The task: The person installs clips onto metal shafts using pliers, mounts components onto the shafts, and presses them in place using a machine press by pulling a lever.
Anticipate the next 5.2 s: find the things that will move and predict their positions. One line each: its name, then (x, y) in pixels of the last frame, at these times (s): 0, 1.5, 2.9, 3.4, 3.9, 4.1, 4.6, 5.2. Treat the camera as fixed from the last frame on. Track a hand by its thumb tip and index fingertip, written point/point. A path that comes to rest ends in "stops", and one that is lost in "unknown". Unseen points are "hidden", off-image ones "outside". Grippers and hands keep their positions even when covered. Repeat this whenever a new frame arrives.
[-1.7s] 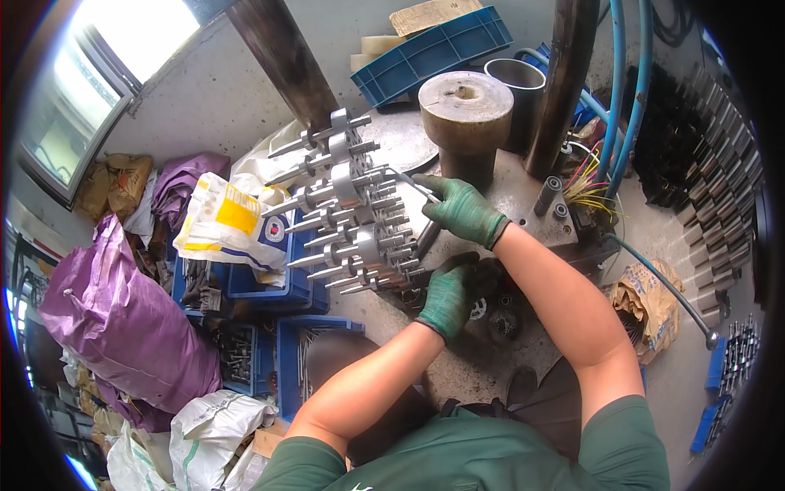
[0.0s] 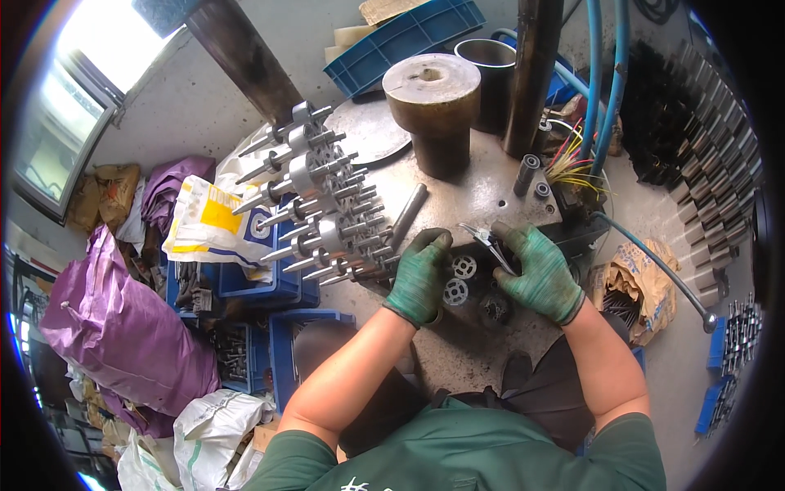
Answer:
metal pliers: (491, 245) (421, 194) (408, 188) (500, 241) (486, 250) (483, 252) (481, 254) (416, 192)
left hand: (446, 237)/(447, 236) (451, 260)/(456, 242) (451, 254)/(455, 245) (442, 249)/(445, 238) (442, 244)/(444, 240) (437, 244)/(442, 243) (438, 244)/(440, 245) (487, 318)/(497, 301)
right hand: (501, 271)/(497, 225) (430, 213)/(420, 183) (402, 207)/(408, 185) (500, 268)/(498, 225) (505, 268)/(495, 236) (505, 270)/(491, 239) (503, 271)/(486, 241) (419, 202)/(416, 205)

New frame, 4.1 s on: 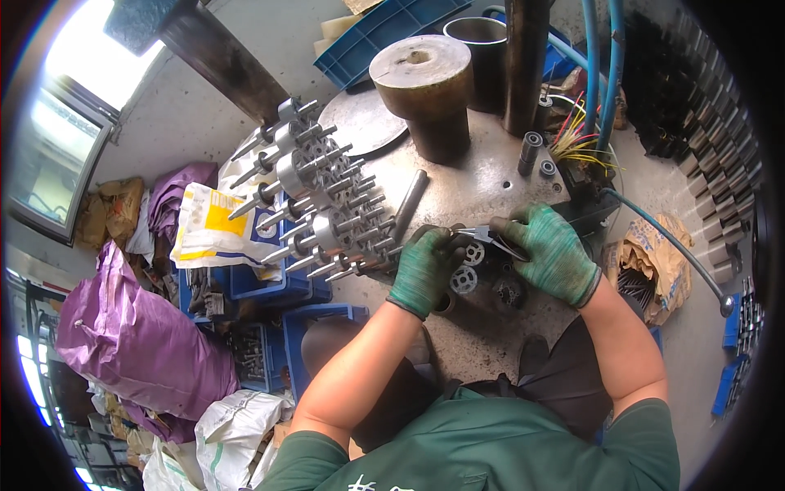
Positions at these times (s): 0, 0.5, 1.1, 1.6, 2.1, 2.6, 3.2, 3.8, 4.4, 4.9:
metal pliers: (489, 237) (487, 239) (416, 179) (393, 181) (390, 182) (383, 186) (430, 155) (522, 244) hidden hidden
metal shaft with rotor: (324, 228) (324, 228) (324, 228) (324, 228) (324, 228) (324, 228) (324, 228) (324, 228) (324, 238) (351, 274)
left hand: (442, 231)/(447, 229) (443, 231)/(445, 232) (498, 304)/(508, 286) (504, 300)/(513, 295) (503, 300)/(513, 295) (503, 304)/(512, 300) (491, 302)/(497, 297) (486, 286)/(486, 285) (303, 246)/(320, 250) (375, 230)/(367, 231)
right hand: (513, 255)/(497, 223) (512, 255)/(492, 226) (419, 189)/(418, 192) (396, 194)/(398, 198) (393, 197)/(393, 193) (385, 196)/(397, 201) (433, 175)/(429, 184) (543, 261)/(541, 248) (501, 288)/(504, 284) (515, 278)/(514, 269)

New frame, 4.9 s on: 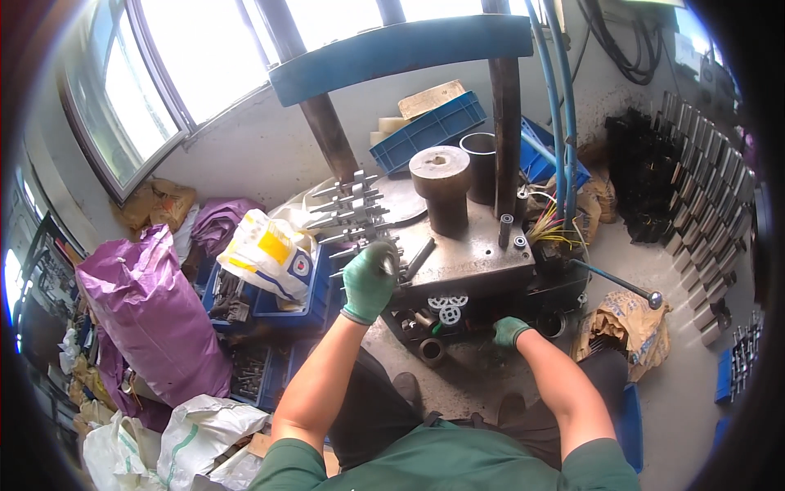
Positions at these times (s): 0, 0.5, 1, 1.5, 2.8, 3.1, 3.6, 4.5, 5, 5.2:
press lever with ball knob: (617, 281) (617, 281) (617, 281) (617, 281) (617, 281) (617, 281) (605, 276) (603, 303) stops
metal shaft with rotor: (385, 264) (475, 310) (496, 324) (504, 326) (500, 304) (476, 244) (447, 137) (452, 134) stops
small metal spacer ring: (520, 242) (520, 242) (523, 243) (526, 244) (458, 155) (457, 155) hidden hidden hidden hidden
small ball bearing: (507, 220) (507, 220) (509, 222) hidden hidden hidden (440, 119) (449, 117) stops
left hand: (399, 257)/(395, 254) (487, 317)/(485, 303) (500, 337)/(499, 323) (509, 340)/(508, 328) (506, 312)/(509, 296) (485, 261)/(479, 233) (459, 140)/(448, 126) stops
right hand: (499, 338)/(500, 333) (528, 235)/(529, 222) (516, 233)/(515, 223) (532, 245)/(535, 239) (481, 166)/(483, 158) (603, 255)/(599, 254) (612, 312)/(617, 299) (606, 367)/(613, 366) (608, 360)/(614, 359) (610, 359)/(615, 359)

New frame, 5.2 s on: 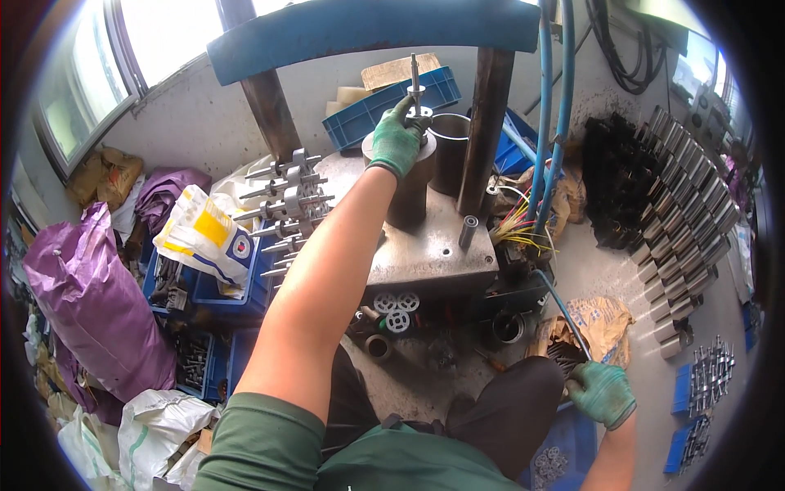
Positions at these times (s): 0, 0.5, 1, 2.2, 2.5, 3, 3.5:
press lever with ball knob: (567, 315) (565, 315) (572, 313) (575, 314) (573, 306) (573, 312) (582, 294)
right hand: (571, 384)/(576, 383) (571, 383)/(577, 381) (585, 371)/(585, 361) (587, 372)/(583, 360) (587, 362)/(586, 350) (587, 369)/(583, 359) (619, 300)/(621, 286)

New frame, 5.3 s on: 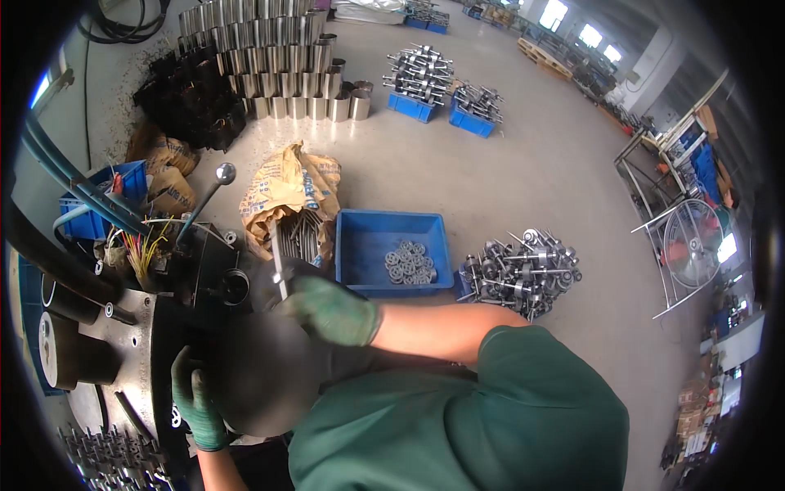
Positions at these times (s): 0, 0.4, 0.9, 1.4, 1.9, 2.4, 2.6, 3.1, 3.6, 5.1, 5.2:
metal shaft with rotor: (285, 285) (493, 245) (467, 264) hidden hidden hidden hidden hidden hidden hidden hidden
metal shaft with rotor: hidden hidden hidden hidden (94, 461) (89, 460) (93, 467) (138, 378) (129, 358) (144, 377) (141, 381)
small ball bearing: (109, 309) (109, 309) (109, 309) (109, 309) (109, 309) (109, 309) (109, 309) (110, 308) (107, 312) (130, 378) (126, 381)
left hand: (198, 370)/(190, 350) (205, 369)/(195, 349) (185, 401)/(173, 383) (144, 447)/(144, 440) unknown
right hand: (280, 305)/(267, 297) (488, 249)/(492, 244) (460, 263)/(460, 262) (367, 234)/(364, 231) (211, 347)/(202, 344) (207, 335)/(198, 334) (190, 327)/(179, 325) (129, 299)/(116, 293) (112, 302)/(105, 295) (167, 359)/(167, 347) (175, 367)/(175, 357)

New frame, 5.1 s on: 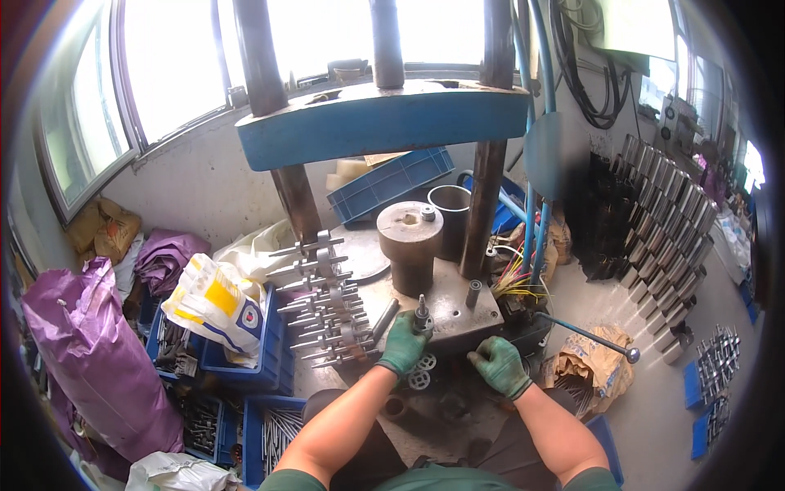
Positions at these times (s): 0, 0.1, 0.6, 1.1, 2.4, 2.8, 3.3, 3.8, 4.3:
press lever with ball knob: (589, 334) (589, 334) (589, 334) (589, 334) (571, 349) (571, 340) (572, 341) (571, 339) (589, 294)
metal shaft with rotor: (422, 322) (419, 320) (417, 196) (416, 189) (422, 189) stops
small ball bearing: (422, 312) (418, 309) (409, 180) (413, 171) (419, 168) stops
left hand: (430, 330)/(423, 318) (430, 330)/(422, 316) (431, 209)/(417, 187) (428, 199)/(417, 178) (433, 197)/(423, 187) (435, 194)/(422, 185) (433, 195)/(420, 185) (433, 194)/(421, 184) (435, 194)/(428, 186)
right hand: (470, 352)/(478, 349) (465, 361)/(471, 357) (467, 354)/(456, 344) (463, 375)/(458, 370) (587, 406)/(587, 401) (595, 388)/(589, 380) (594, 390)/(587, 380) (597, 385)/(590, 374) (620, 240)/(621, 226)

